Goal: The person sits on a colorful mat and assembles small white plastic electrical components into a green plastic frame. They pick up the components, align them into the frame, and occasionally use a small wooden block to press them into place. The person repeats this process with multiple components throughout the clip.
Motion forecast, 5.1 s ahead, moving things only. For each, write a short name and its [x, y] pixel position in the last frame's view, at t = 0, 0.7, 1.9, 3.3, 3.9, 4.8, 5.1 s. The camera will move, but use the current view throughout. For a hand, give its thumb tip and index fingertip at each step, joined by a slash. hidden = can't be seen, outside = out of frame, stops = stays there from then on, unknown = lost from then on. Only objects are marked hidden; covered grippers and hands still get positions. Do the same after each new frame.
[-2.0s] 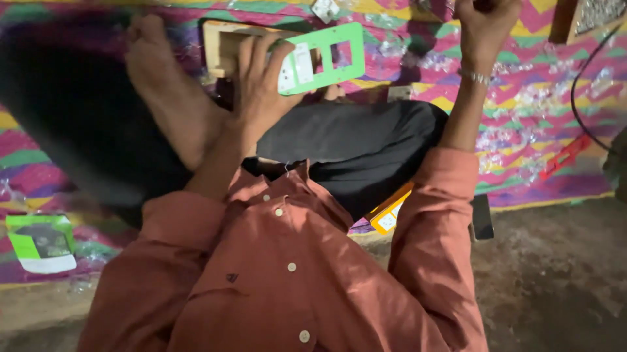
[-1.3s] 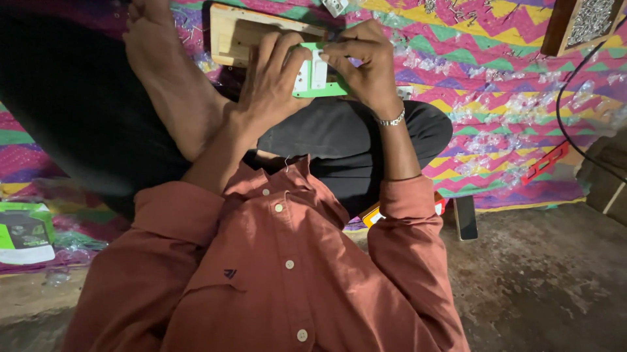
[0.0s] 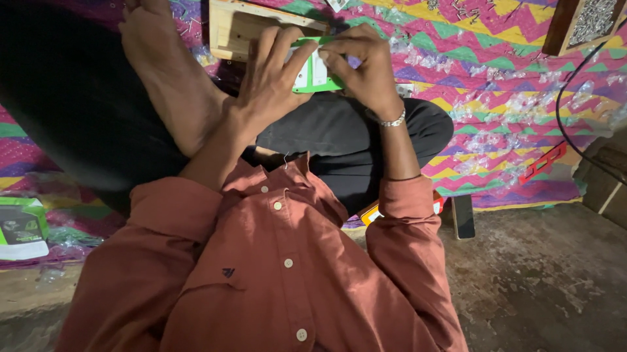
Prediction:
green plastic frame with socket: [321, 66] [324, 68] [325, 71] [333, 33] [335, 35] [324, 46] [324, 47]
white rectangular switch: [319, 67] [322, 70] [332, 77] [314, 43] [317, 47] [314, 54] [313, 57]
left hand: [307, 87]/[314, 44] [310, 88]/[314, 46] [309, 99]/[324, 68] [315, 68]/[286, 10] [311, 74]/[297, 31] [311, 74]/[303, 43] [306, 73]/[305, 45]
right hand: [326, 58]/[325, 47] [327, 60]/[329, 49] [330, 63]/[331, 54] [348, 58]/[351, 55] [335, 63]/[340, 60] [325, 50]/[330, 43] [319, 53]/[324, 45]

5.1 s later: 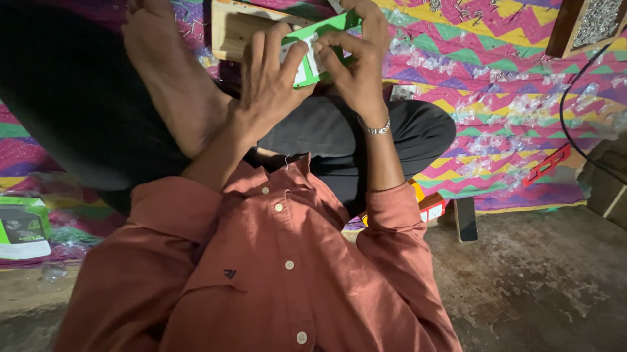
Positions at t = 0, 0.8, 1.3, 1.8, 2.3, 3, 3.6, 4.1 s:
green plastic frame with socket: [323, 45] [316, 58] [320, 48] [335, 53] [336, 54] [336, 61] [330, 57] [327, 56]
white rectangular switch: [312, 56] [315, 66] [313, 64] [318, 64] [323, 65] [324, 71] stops
left hand: [306, 72]/[304, 43] [302, 86]/[307, 56] [303, 85]/[306, 60] [296, 76]/[300, 66] [322, 86]/[312, 46] [318, 65]/[310, 50] [311, 61]/[307, 50] [305, 64]/[305, 47]
right hand: [319, 51]/[323, 43] [317, 52]/[324, 44] [321, 60]/[326, 55] [316, 76]/[321, 69] [382, 63]/[382, 61] [350, 72]/[349, 69] [333, 71]/[334, 67] [333, 63]/[337, 58]

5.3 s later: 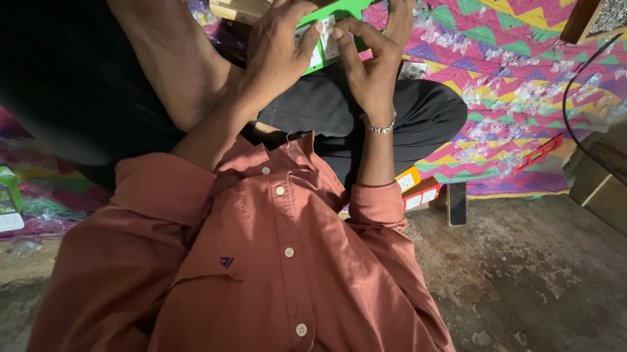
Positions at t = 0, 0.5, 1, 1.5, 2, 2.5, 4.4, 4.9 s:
green plastic frame with socket: [333, 23] [329, 29] [332, 40] [329, 43] [330, 36] [334, 12] [318, 26] [323, 22]
white rectangular switch: [329, 38] [326, 37] [322, 48] [321, 52] [324, 44] [295, 55] [300, 38] [306, 34]
left hand: [320, 24]/[314, 11] [317, 30]/[316, 13] [315, 45]/[315, 28] [313, 46]/[314, 32] [308, 39]/[311, 22] [289, 35]/[291, 18] [288, 32]/[285, 18] [294, 27]/[291, 12]
right hand: [336, 33]/[344, 27] [317, 31]/[339, 13] [318, 51]/[338, 21] [322, 50]/[336, 23] [321, 48]/[342, 20] [305, 40]/[313, 25] unknown

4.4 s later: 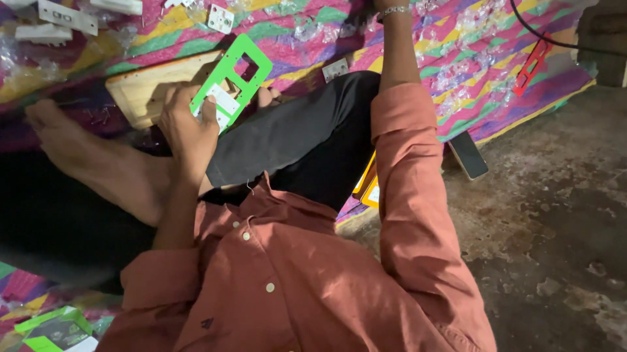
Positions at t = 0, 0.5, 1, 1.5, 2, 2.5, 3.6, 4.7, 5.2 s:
green plastic frame with socket: [231, 82] [232, 78] [232, 65] [230, 73] [228, 77] [229, 73] [225, 87] [160, 58] [160, 75]
white rectangular switch: [222, 100] [224, 94] [226, 83] [231, 87] [233, 93] [232, 90] [232, 95] [166, 77] [168, 90]
left hand: [210, 101]/[201, 92] [211, 95]/[202, 86] [212, 86]/[200, 77] [219, 85]/[208, 79] [220, 85]/[211, 79] [220, 85]/[211, 79] [218, 90]/[209, 77] [155, 82]/[151, 69] [160, 94]/[167, 81]

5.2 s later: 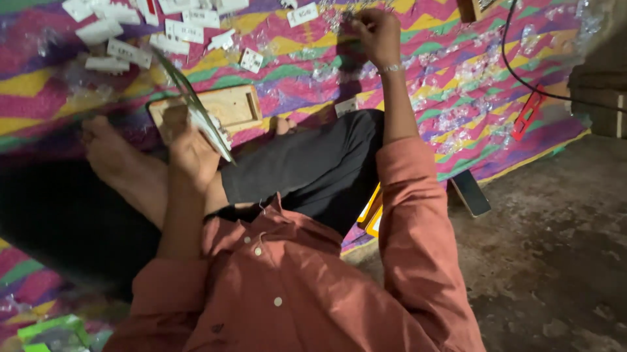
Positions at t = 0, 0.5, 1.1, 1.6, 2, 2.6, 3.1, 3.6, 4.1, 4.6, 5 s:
green plastic frame with socket: [194, 106] [178, 112] [179, 113] [187, 127] [207, 126] [226, 125] [227, 125] [234, 129] [235, 123] [244, 116] [221, 113]
white rectangular switch: [199, 118] [195, 126] [196, 127] [206, 141] [223, 142] [235, 139] [232, 139] [238, 135] [237, 137] [245, 132] [231, 112]
left hand: [192, 121]/[199, 111] [182, 119]/[209, 118] [181, 118]/[208, 126] [194, 136]/[214, 130] [207, 122]/[228, 120] [219, 135]/[229, 114] [227, 133]/[230, 113] [233, 130]/[241, 108] [227, 132]/[240, 104] [227, 130]/[234, 106] [201, 120]/[231, 103]
right hand: [353, 15]/[356, 13] [339, 13]/[342, 12] [344, 13]/[344, 10] [346, 6]/[348, 4] [240, 131]/[242, 124] [232, 136]/[233, 130] [230, 132]/[238, 130] [231, 120]/[219, 117] [236, 123]/[228, 124] [240, 122]/[242, 122] [242, 96]/[238, 92]

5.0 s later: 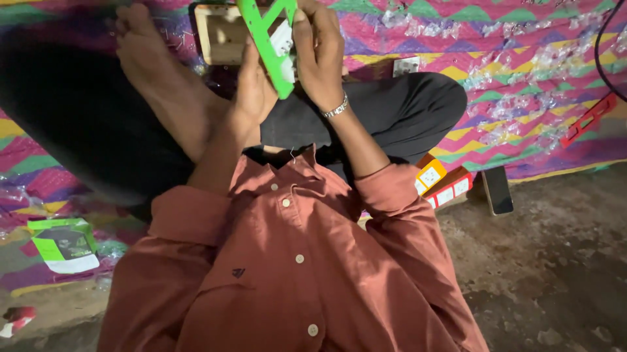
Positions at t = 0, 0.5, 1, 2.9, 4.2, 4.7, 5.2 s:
green plastic frame with socket: [269, 37] [241, 14] [248, 21] [287, 6] [292, 15] [298, 16] [279, 17]
white rectangular switch: [281, 39] [259, 28] [264, 40] [272, 30] [279, 33] [296, 29] [278, 30]
left hand: [244, 40]/[280, 28] [225, 16]/[273, 7] [232, 20]/[280, 22] [270, 46]/outside [287, 26]/[268, 9] [286, 26]/[279, 11] [282, 24]/[267, 12]
right hand: [301, 21]/[297, 15] [319, 35]/[285, 16] [312, 35]/[284, 34] outside [318, 28]/[316, 25] [330, 21]/[334, 19] [330, 22]/[333, 20]

